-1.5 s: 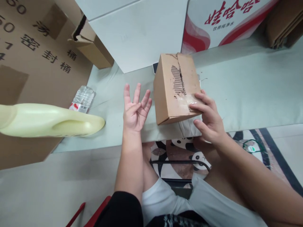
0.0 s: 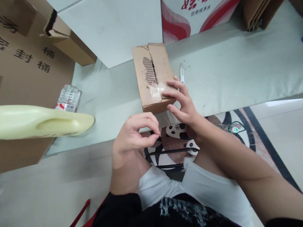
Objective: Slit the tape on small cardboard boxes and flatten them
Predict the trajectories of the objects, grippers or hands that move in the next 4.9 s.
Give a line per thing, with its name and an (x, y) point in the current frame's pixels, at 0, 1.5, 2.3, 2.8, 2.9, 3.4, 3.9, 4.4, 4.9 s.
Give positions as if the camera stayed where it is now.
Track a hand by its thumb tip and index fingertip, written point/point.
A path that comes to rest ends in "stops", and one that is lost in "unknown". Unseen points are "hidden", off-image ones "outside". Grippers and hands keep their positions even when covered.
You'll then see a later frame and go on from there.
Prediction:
small brown cardboard box with torn taped seam: (153, 77) (152, 78) (153, 79) (151, 80) (151, 79) (151, 79) (149, 80) (146, 81) (145, 81)
left hand: (160, 134)/(158, 138) (155, 129)/(153, 130) (127, 121)/(135, 129) (143, 121)/(132, 119) (144, 123)/(134, 119) (149, 150)/(151, 141) (101, 118)/(107, 102) (117, 125)/(112, 119) (135, 119)/(116, 119)
right hand: (167, 108)/(161, 95) (166, 108)/(161, 96) (166, 108)/(160, 96) (166, 107)/(160, 96) (166, 106)/(160, 97) (166, 107)/(160, 96) (164, 107)/(158, 98) (154, 103)/(153, 100) (162, 98)/(159, 97)

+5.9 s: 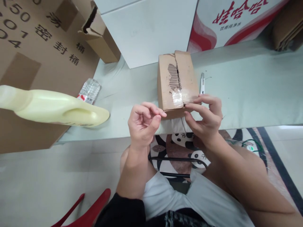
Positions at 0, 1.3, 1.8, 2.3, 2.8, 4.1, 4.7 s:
white utility knife: (202, 84) (202, 84) (202, 84) (202, 84) (206, 89) (209, 112) (204, 121)
left hand: (164, 115)/(149, 120) (170, 138)/(172, 120) (157, 125)/(158, 119) (147, 106)/(148, 109) (147, 104)/(148, 96) (174, 112)/(175, 101) (178, 112)/(180, 102)
right hand: (185, 111)/(184, 107) (192, 123)/(189, 122) (202, 107)/(199, 110) (205, 99)/(202, 96) (207, 98)/(208, 93) (198, 109)/(193, 105) (191, 110)/(184, 109)

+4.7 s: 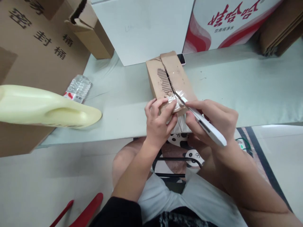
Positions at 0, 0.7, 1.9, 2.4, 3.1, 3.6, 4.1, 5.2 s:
small brown cardboard box with torn taped seam: (169, 83) (170, 84) (167, 91) (181, 88) (171, 91) (169, 103) (156, 106) (157, 80)
white utility knife: (203, 122) (208, 128) (197, 103) stops
left hand: (175, 112)/(176, 102) (176, 112)/(167, 100) (142, 101)/(129, 93) (165, 114)/(156, 104) (145, 109)/(152, 104) (146, 108)/(143, 108) unknown
right hand: (189, 111)/(182, 109) (189, 113)/(184, 113) (190, 111)/(187, 100) (190, 113)/(193, 99) (215, 91)/(212, 104) (216, 95)/(212, 94) (222, 91)/(209, 89) (199, 108)/(191, 107)

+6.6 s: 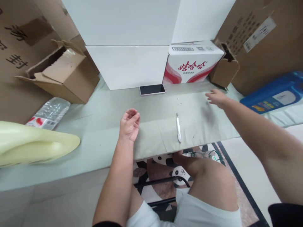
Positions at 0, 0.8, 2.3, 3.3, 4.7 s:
small brown cardboard box with open tabbed flaps: (65, 74) (65, 74) (120, 111) (130, 127) (134, 102)
left hand: (139, 113)/(132, 111) (98, 118)/(108, 129) (72, 136)/(69, 124) (83, 126)/(76, 131) (121, 117)/(134, 122)
right hand: (202, 96)/(205, 94) (186, 133)/(184, 126) (130, 129)/(127, 137) (154, 133)/(149, 121) (171, 142)/(159, 118)

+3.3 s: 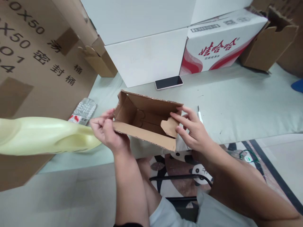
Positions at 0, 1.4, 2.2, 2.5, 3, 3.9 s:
white utility knife: (200, 115) (200, 115) (200, 115) (199, 118) (225, 109) (205, 129)
small brown cardboard box with open tabbed flaps: (148, 121) (152, 95) (159, 114) (157, 116) (176, 120) (179, 131)
left hand: (108, 120)/(103, 124) (141, 110)/(153, 115) (152, 120)/(155, 110) (150, 120)/(153, 106) (181, 128)/(185, 114) (181, 125)/(186, 117)
right hand: (176, 126)/(169, 114) (199, 136)/(181, 110) (191, 121)/(186, 117) (200, 126)/(199, 111) (225, 114)/(213, 104) (201, 137)/(196, 131)

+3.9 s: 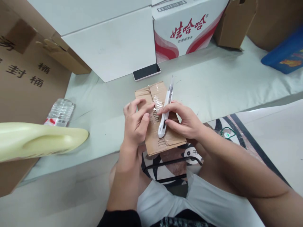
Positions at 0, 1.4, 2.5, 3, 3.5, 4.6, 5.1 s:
white utility knife: (165, 112) (163, 133) (198, 103) (175, 99) (175, 99) hidden hidden
small brown cardboard box with open tabbed flaps: (160, 120) (158, 120) (159, 119) (142, 117) (142, 111) (145, 96) (147, 111)
left hand: (147, 113)/(155, 104) (143, 118)/(155, 110) (137, 116)/(147, 107) unknown
right hand: (165, 121)/(160, 115) (158, 123)/(155, 120) (188, 102)/(187, 92) (169, 125)/(160, 116) (167, 137)/(170, 94) (173, 110)/(180, 87) (180, 111)/(176, 97)

